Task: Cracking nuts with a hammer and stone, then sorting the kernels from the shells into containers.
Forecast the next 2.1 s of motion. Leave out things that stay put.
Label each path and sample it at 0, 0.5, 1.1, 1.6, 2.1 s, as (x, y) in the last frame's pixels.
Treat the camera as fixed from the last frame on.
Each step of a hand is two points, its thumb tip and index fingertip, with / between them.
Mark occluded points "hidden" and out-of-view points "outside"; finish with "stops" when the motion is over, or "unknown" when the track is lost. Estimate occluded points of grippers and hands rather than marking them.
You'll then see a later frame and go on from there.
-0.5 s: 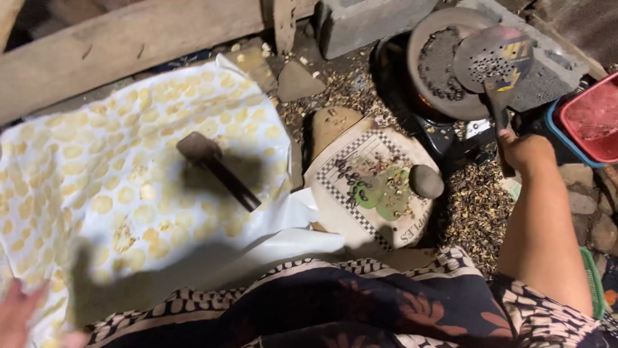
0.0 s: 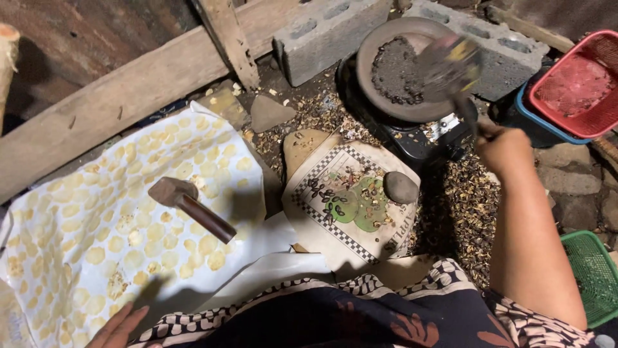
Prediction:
perforated metal ladle: (453, 79) (429, 61) (408, 87) (416, 77) (418, 84)
left hand: (159, 336)/(142, 308) (145, 330)/(145, 302) (156, 342)/(139, 309) (150, 340)/(132, 311) (195, 333)/(188, 284)
right hand: (481, 134)/(484, 122) (457, 135)/(459, 112) (432, 136)/(428, 130) (447, 150)/(444, 128) (446, 138)/(449, 129)

